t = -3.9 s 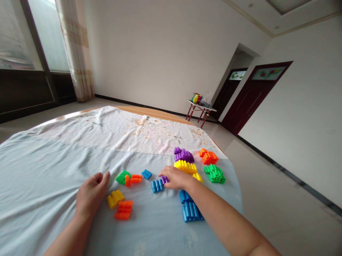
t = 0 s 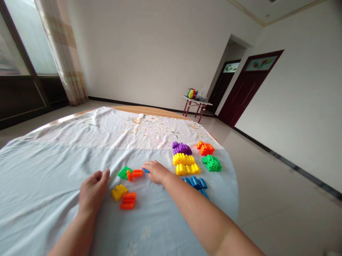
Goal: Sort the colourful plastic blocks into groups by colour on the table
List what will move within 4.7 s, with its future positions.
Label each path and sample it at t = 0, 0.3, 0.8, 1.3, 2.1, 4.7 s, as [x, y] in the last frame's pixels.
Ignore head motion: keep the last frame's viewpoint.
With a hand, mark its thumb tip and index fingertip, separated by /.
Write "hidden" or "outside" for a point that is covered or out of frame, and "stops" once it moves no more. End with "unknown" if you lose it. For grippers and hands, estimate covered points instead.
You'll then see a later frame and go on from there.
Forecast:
small blue ridged block: [146, 171] [148, 176] [162, 191] [193, 194] hidden [190, 194]
right hand: [149, 173]/[141, 169] [148, 182]/[145, 172] [160, 202]/[159, 182] [195, 201]/[192, 189] [170, 185]/[167, 176] [166, 144]/[160, 142]

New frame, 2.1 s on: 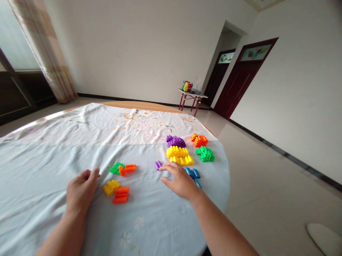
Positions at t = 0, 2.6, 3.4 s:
orange ridged block: [130, 169] [130, 169] [139, 178]
right hand: [162, 178]/[158, 170] [158, 138]/[152, 136] [142, 171]/[135, 173]

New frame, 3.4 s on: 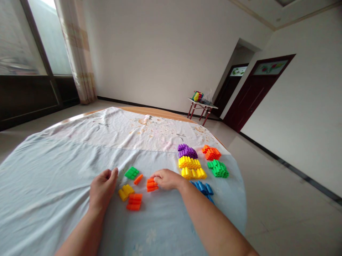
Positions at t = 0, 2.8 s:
right hand: [156, 179]/[149, 180] [185, 161]/[178, 157]

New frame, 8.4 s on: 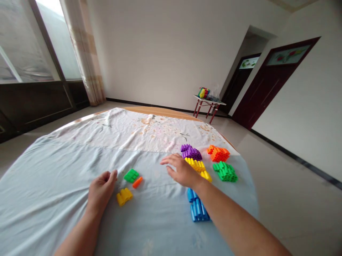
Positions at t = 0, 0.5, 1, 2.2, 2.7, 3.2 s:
orange single-tube block: [137, 182] [136, 183] [148, 193] [217, 148] hidden hidden
right hand: [169, 168]/[160, 165] [138, 185]/[137, 181] [151, 192]/[145, 188] [216, 149]/[215, 147] [224, 148]/[222, 149] [194, 154]/[191, 153]

